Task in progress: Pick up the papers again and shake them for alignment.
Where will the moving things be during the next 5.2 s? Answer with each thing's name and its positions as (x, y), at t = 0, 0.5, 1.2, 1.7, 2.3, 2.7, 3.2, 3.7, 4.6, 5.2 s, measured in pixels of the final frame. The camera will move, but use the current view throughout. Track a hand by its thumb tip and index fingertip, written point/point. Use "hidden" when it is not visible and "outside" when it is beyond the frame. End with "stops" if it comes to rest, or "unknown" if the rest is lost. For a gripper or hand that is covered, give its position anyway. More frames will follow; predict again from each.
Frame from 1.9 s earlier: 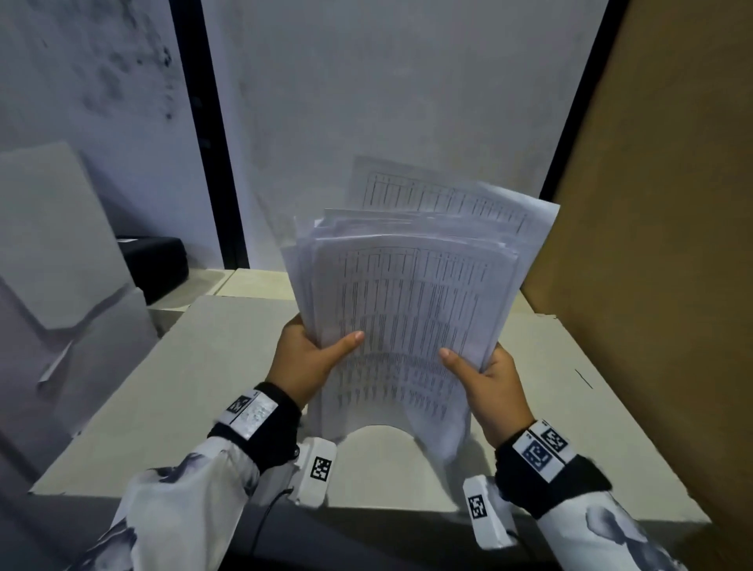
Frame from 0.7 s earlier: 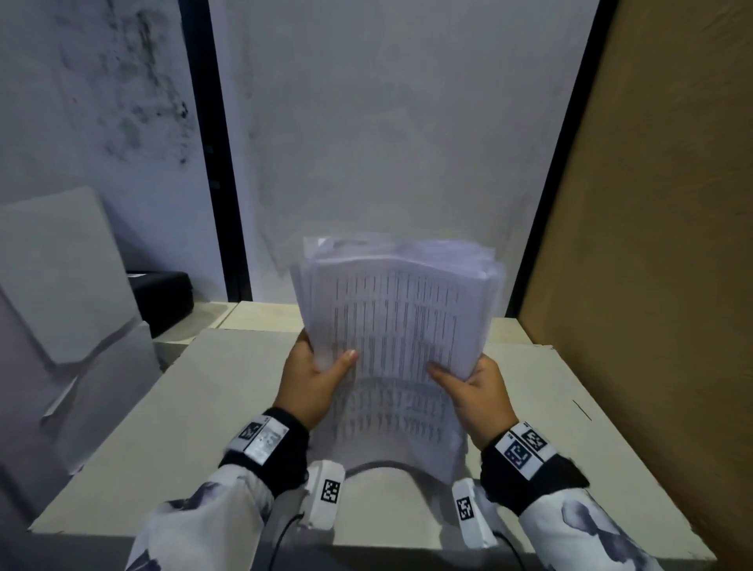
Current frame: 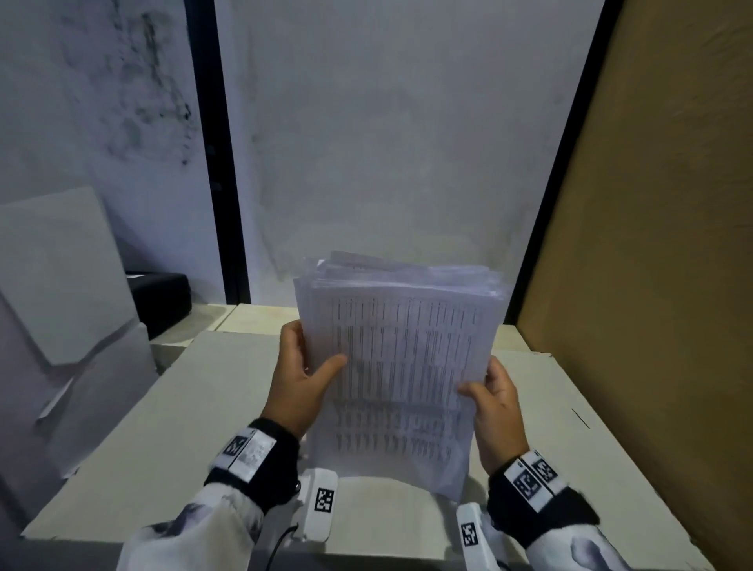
stack of printed papers: (398, 374) (406, 332) (410, 371) (410, 366) (407, 372) (416, 375) (394, 373) (392, 378) (398, 338) (399, 393)
left hand: (342, 352)/(318, 322) (348, 323)/(334, 298) (355, 237)/(327, 258) (329, 250)/(323, 249) (376, 347)/(363, 321) (375, 416)/(374, 416) (356, 418)/(353, 408) (360, 393)/(345, 375) (366, 386)/(358, 379) (371, 403)/(353, 378)
right hand: (461, 383)/(458, 363) (467, 348)/(470, 327) (454, 356)/(466, 326) (447, 348)/(465, 318) (454, 344)/(461, 329) (424, 415)/(419, 402) (415, 431)/(408, 414) (424, 426)/(418, 419) (426, 415)/(419, 410) (422, 438)/(419, 423)

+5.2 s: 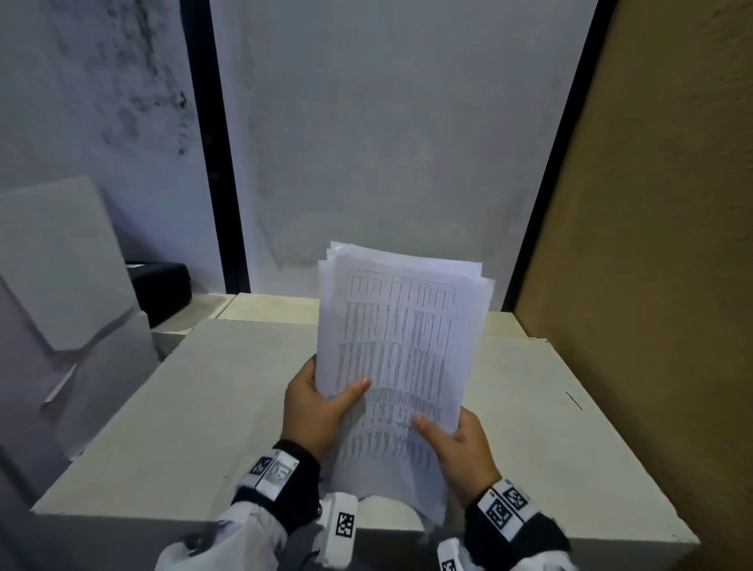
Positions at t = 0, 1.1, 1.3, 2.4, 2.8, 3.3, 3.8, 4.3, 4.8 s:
stack of printed papers: (394, 374) (396, 356) (399, 382) (397, 365) (393, 372) (391, 364) (389, 364) (393, 370) (397, 361)
left hand: (366, 384)/(349, 360) (361, 363)/(318, 324) (373, 373)/(319, 324) (342, 363)/(337, 339) (344, 369)/(336, 347) (340, 356)/(333, 332) (339, 378)/(336, 360) (350, 369)/(325, 338) (343, 297)/(331, 238)
right hand: (416, 418)/(414, 404) (431, 394)/(439, 378) (445, 396)/(460, 364) (451, 361)/(458, 344) (451, 372)/(454, 357) (444, 374)/(441, 355) (437, 395)/(432, 373) (441, 390)/(447, 365) (455, 305)/(488, 232)

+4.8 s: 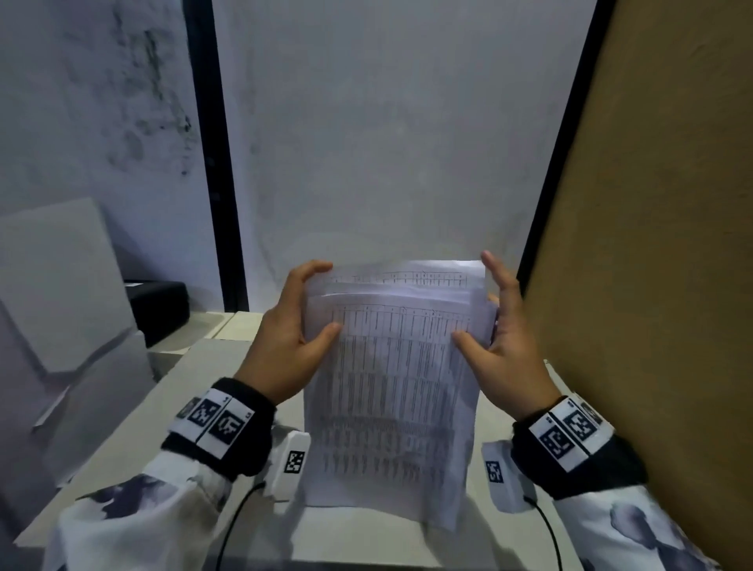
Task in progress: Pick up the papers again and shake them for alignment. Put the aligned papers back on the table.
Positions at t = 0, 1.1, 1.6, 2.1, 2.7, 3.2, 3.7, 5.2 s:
stack of printed papers: (394, 389) (384, 413) (376, 448) (378, 439) (328, 425) (244, 414) (289, 481) (290, 462)
left hand: (340, 323)/(329, 265) (338, 335)/(339, 300) (350, 437)/(344, 402) (346, 439)/(341, 418) (285, 443)/(269, 422) (226, 371)/(231, 355) (239, 477)/(235, 461) (225, 436)/(230, 466)
right hand: (453, 331)/(485, 259) (447, 349)/(440, 306) (420, 453)/(423, 415) (420, 423)/(426, 428) (379, 406)/(367, 406) (362, 511)/(360, 466) (361, 459)/(349, 455) (317, 563)/(332, 563)

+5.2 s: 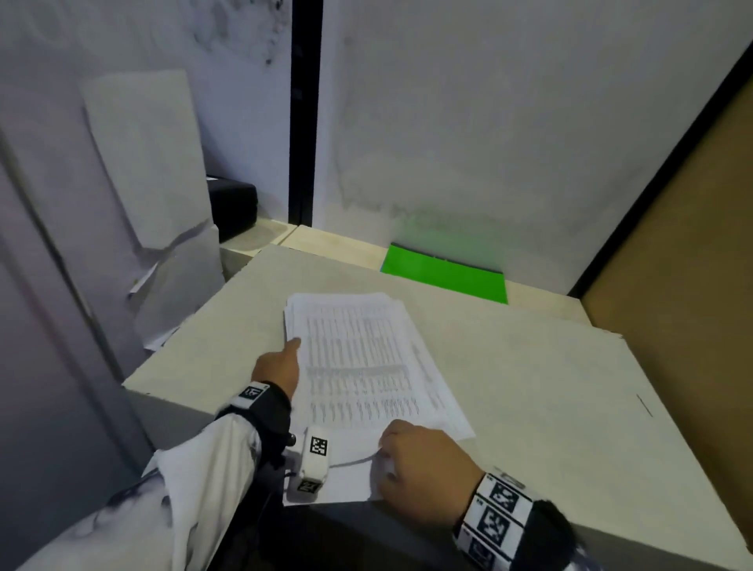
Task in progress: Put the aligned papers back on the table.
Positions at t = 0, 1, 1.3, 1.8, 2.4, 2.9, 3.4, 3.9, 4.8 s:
stack of printed papers: (359, 374) (434, 449) (438, 483) (469, 432) (546, 268) (467, 319) (466, 328) (482, 330) (501, 329)
left hand: (297, 337)/(299, 365) (382, 413)/(368, 381) (390, 442)/(388, 412) (401, 420)/(399, 371) (460, 291)/(443, 240) (418, 348)/(410, 316) (414, 378)/(409, 345) (457, 255)/(423, 210) (454, 268)/(447, 186)
right hand: (385, 467)/(394, 470) (502, 495)/(507, 487) (512, 533)/(516, 516) (552, 499)/(535, 430) (553, 366)/(545, 358) (481, 402)/(484, 380) (497, 399)/(507, 364) (567, 273)/(578, 252) (583, 284)/(656, 221)

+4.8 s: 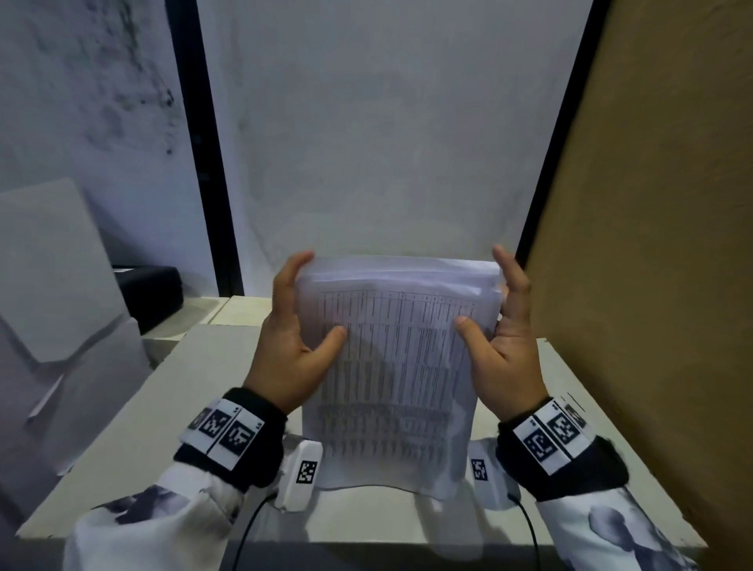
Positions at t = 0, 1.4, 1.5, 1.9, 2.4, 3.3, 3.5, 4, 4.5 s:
stack of printed papers: (394, 374) (383, 370) (372, 367) (278, 396) (238, 426) (234, 417) (233, 418) stops
left hand: (345, 325)/(313, 257) (334, 455)/(334, 430) (322, 447)/(324, 416) (211, 457)/(215, 433) (145, 477)/(168, 464) (134, 462)/(155, 452) (143, 458)/(150, 452) (260, 544)/(263, 490) (274, 564)/(266, 497)
right hand: (459, 315)/(491, 254) (423, 453)/(413, 443) (414, 447)/(404, 436) (309, 461)/(301, 436) (278, 482)/(270, 455) (266, 481)/(284, 453) (263, 482)/(280, 455) (281, 507)/(285, 480) (281, 505)/(280, 492)

